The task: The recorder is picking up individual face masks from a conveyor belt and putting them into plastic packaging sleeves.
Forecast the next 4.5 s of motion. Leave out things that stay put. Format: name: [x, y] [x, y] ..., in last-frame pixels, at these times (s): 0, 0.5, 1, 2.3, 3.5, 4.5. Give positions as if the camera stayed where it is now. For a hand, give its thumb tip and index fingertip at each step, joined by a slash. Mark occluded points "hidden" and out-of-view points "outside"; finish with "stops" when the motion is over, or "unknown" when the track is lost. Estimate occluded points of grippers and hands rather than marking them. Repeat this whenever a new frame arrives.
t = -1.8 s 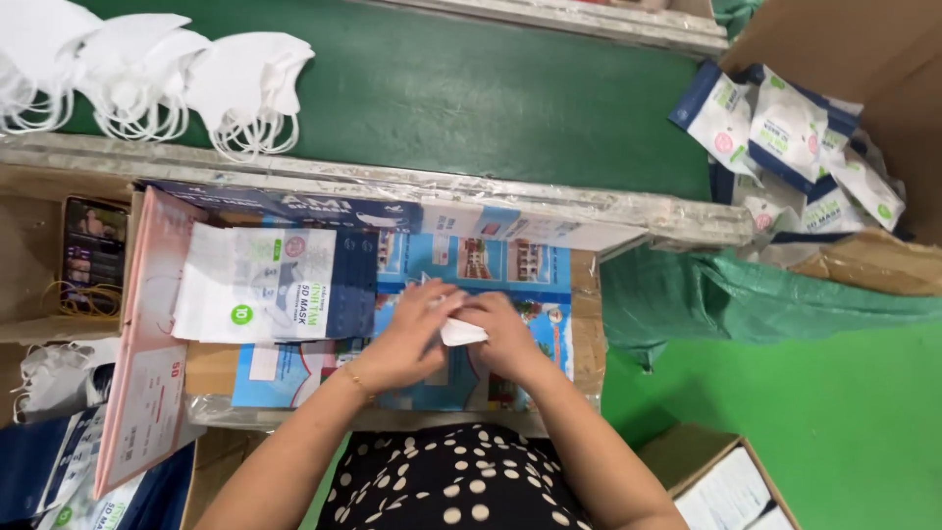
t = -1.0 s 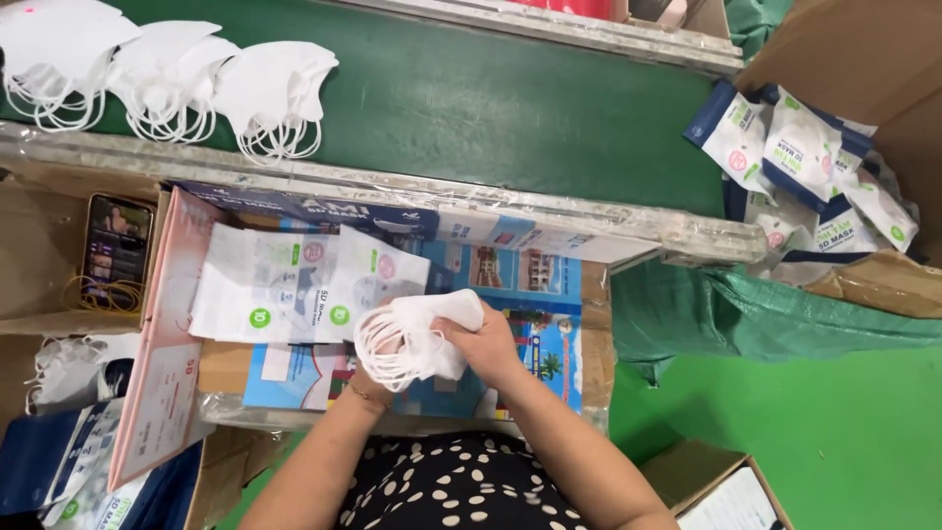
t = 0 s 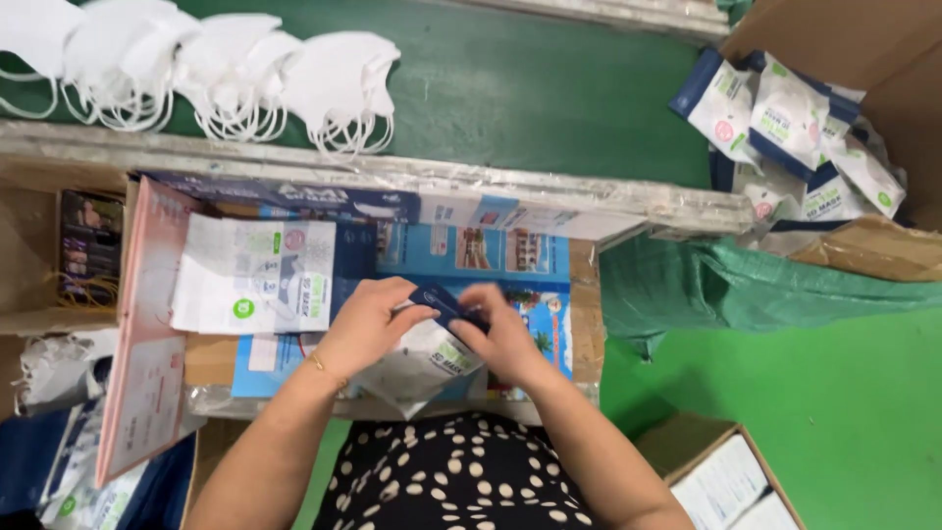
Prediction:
stack of white masks: [341, 81] [341, 81] [473, 174] [478, 296] [530, 267] [444, 286]
white and navy mask sleeve: [422, 350] [486, 258] [678, 99] stops
white and navy mask sleeve: [274, 275] [274, 275] [274, 275] [274, 275] [269, 269] [328, 276]
left hand: [420, 301]/[421, 301] [401, 216]/[399, 199] [436, 210]/[441, 190] [453, 298]/[463, 259] [387, 255]/[380, 248] [433, 298]/[429, 279]
right hand: [448, 338]/[449, 304] [526, 282]/[521, 284] [536, 286]/[565, 230] [479, 312]/[479, 283] [548, 267]/[553, 251] [466, 282]/[459, 275]

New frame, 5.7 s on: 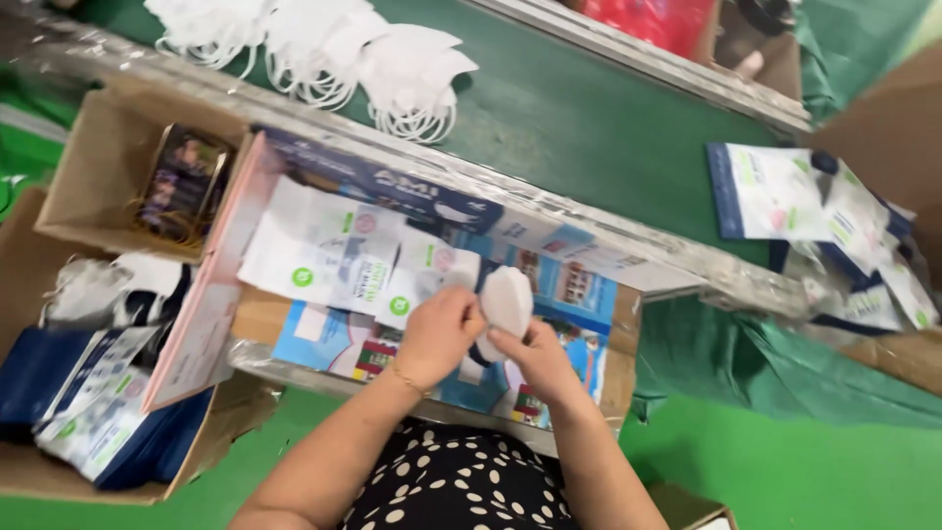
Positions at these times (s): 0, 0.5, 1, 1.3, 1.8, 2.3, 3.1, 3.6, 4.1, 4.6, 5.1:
stack of white masks: [412, 71] [412, 71] [412, 71] [412, 71] [514, 126] [500, 332] [501, 334] [505, 311] [488, 323] hidden hidden
white and navy mask sleeve: [430, 283] [480, 335] [493, 340] [503, 322] [781, 163] stops
white and navy mask sleeve: [324, 247] [324, 247] [324, 247] [324, 247] [324, 247] [324, 247] [333, 255] [448, 268] [466, 349] [489, 330] [497, 336]
left hand: [480, 315]/[473, 312] [497, 319]/[494, 320] [492, 333]/[485, 325] [483, 284]/[478, 273] [486, 162]/[482, 143] [479, 352]/[518, 281] [393, 271]/[386, 261] [466, 325]/[456, 321] [472, 300]/[470, 295] [472, 289]/[458, 294] [488, 334]/[470, 327]
right hand: [495, 333]/[489, 324] [495, 363]/[489, 359] [493, 346]/[496, 328] [535, 326]/[531, 328] [582, 317]/[601, 287] [493, 343]/[508, 305] [513, 355]/[512, 345] [490, 306]/[499, 298] [484, 346]/[476, 331] [493, 350]/[495, 314] [489, 348]/[490, 317]

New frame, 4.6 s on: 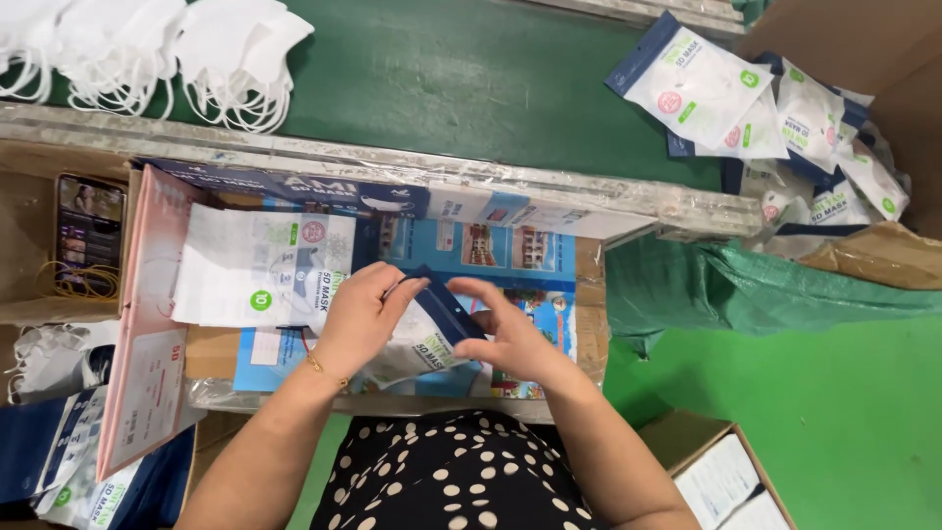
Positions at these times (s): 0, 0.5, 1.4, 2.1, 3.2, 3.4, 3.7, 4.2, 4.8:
stack of white masks: [240, 47] [240, 47] [370, 52] [464, 295] [459, 311] [459, 306] [473, 312] [429, 340] [456, 301]
white and navy mask sleeve: [422, 333] [430, 338] [742, 90] stops
white and navy mask sleeve: [269, 268] [269, 268] [269, 268] [269, 268] [269, 268] [269, 268] [269, 275] [271, 269] [371, 281]
left hand: [418, 282]/[406, 290] [443, 325]/[424, 322] [350, 106]/[344, 78] [430, 310]/[447, 280] [437, 304]/[462, 263] [441, 309]/[464, 263] [371, 296]/[375, 260] [354, 268]/[349, 265] [415, 305]/[405, 308]
right hand: [452, 341]/[450, 302] [450, 338]/[446, 306] [548, 290]/[543, 266] [468, 318]/[469, 284] [444, 321]/[463, 270] [447, 318]/[450, 289] [497, 330]/[487, 309] [455, 345]/[454, 328] [439, 297]/[445, 284]

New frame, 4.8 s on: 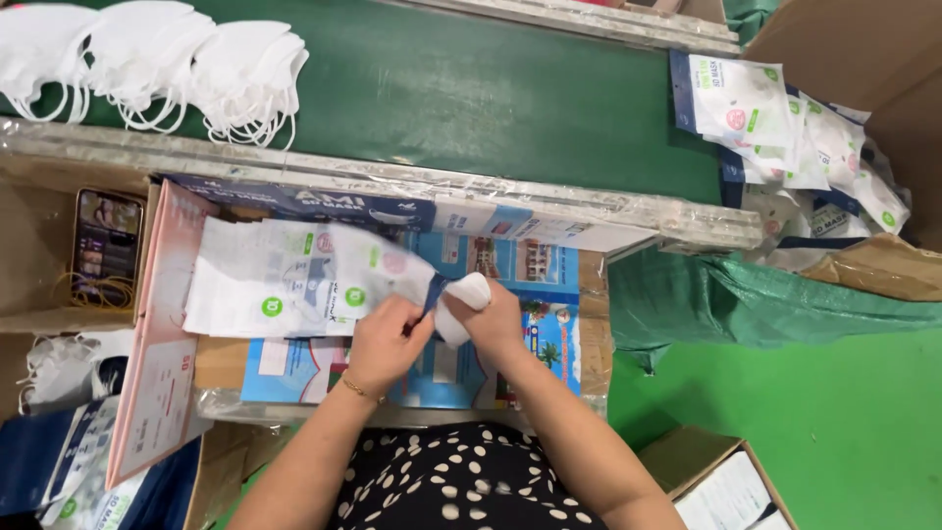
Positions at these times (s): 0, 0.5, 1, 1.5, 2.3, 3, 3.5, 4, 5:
stack of white masks: [247, 69] [247, 69] [247, 69] [247, 69] [491, 229] [482, 308] [549, 369] [421, 372] [468, 309]
white and navy mask sleeve: [380, 280] [425, 352] [424, 369] [443, 340] [754, 104] stops
white and navy mask sleeve: [262, 278] [262, 278] [262, 278] [262, 278] [262, 278] [262, 278] [300, 266] [341, 275] [442, 359]
left hand: [422, 308]/[413, 310] [430, 294]/[426, 290] [445, 330]/[440, 323] [430, 301]/[426, 297] [440, 259]/[451, 232] [446, 319]/[465, 268] [384, 293]/[378, 262] [393, 284]/[379, 286] [434, 293]/[434, 293]
right hand: [446, 301]/[452, 289] [457, 340]/[449, 322] [453, 351]/[452, 321] [479, 327]/[484, 329] [515, 292]/[553, 227] [459, 334]/[470, 295] [568, 343]/[536, 348] [447, 358]/[442, 338] [465, 348]/[454, 337]

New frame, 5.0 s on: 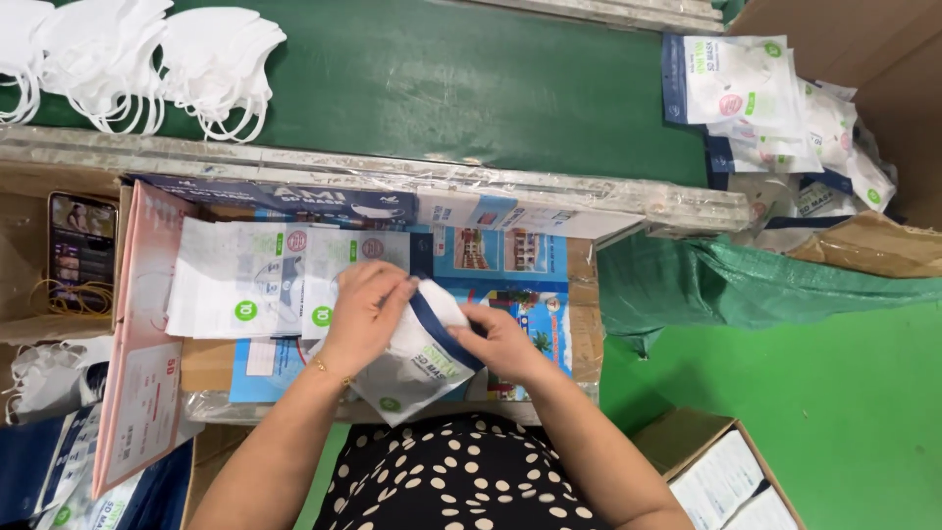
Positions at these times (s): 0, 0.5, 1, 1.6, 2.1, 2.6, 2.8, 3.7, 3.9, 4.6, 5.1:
stack of white masks: [221, 62] [221, 62] [221, 62] [221, 62] [316, 73] [453, 287] [454, 301] [456, 313] [498, 359] [398, 333] [442, 299]
white and navy mask sleeve: [415, 356] [426, 365] [609, 184] [769, 217] stops
white and navy mask sleeve: [358, 272] [358, 272] [354, 281] [272, 278] [272, 278] [272, 278] [272, 278] [272, 278] [260, 275] [353, 280] [367, 302]
left hand: [414, 288]/[414, 288] [438, 322]/[435, 313] [434, 303]/[421, 265] [312, 233]/[286, 183] [299, 105]/[300, 92] [422, 320]/[408, 242] [432, 326]/[441, 258] [431, 326]/[450, 287] [349, 288]/[344, 259] [396, 304]/[383, 299] [419, 309]/[411, 313]
right hand: [451, 341]/[440, 330] [457, 333]/[455, 311] [615, 265]/[601, 262] [477, 307]/[473, 297] [480, 311]/[478, 289] [462, 313]/[488, 262] [447, 325]/[465, 270] [451, 331]/[451, 307] [514, 332]/[504, 318] [422, 328]/[424, 306] [439, 323]/[432, 307]

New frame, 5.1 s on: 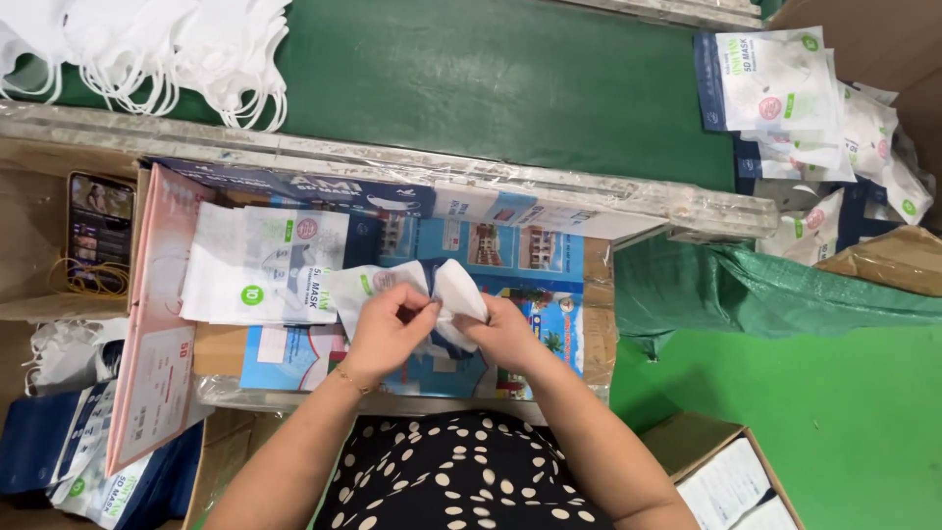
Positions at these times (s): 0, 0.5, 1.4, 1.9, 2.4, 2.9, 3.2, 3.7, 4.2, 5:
stack of white masks: [459, 299] [461, 329] hidden hidden hidden hidden hidden hidden hidden hidden
stack of white masks: [233, 47] [233, 47] [233, 47] [233, 47] [321, 50] [471, 300] [475, 295] [478, 323] [551, 310] [464, 294]
white and navy mask sleeve: [386, 299] [423, 338] [430, 334] [449, 295] [837, 162] hidden hidden hidden hidden hidden
white and navy mask sleeve: [280, 265] [280, 265] [280, 265] [280, 265] [280, 265] [280, 265] [280, 265] [280, 265] [285, 274] [366, 284]
left hand: [435, 308]/[427, 311] [433, 294]/[434, 293] [428, 298]/[421, 287] [413, 259]/[410, 246] [302, 85]/[300, 64] [450, 319]/[439, 245] [448, 312]/[468, 265] [456, 330]/[474, 275] [362, 286]/[353, 262] [432, 314]/[422, 313]
right hand: [455, 322]/[447, 305] [456, 358]/[447, 341] [461, 350]/[456, 332] [519, 296]/[515, 295] [588, 295]/[580, 281] [493, 314]/[505, 267] [475, 318]/[482, 285] [464, 339]/[463, 314] [520, 305]/[515, 300] [446, 302]/[450, 287]

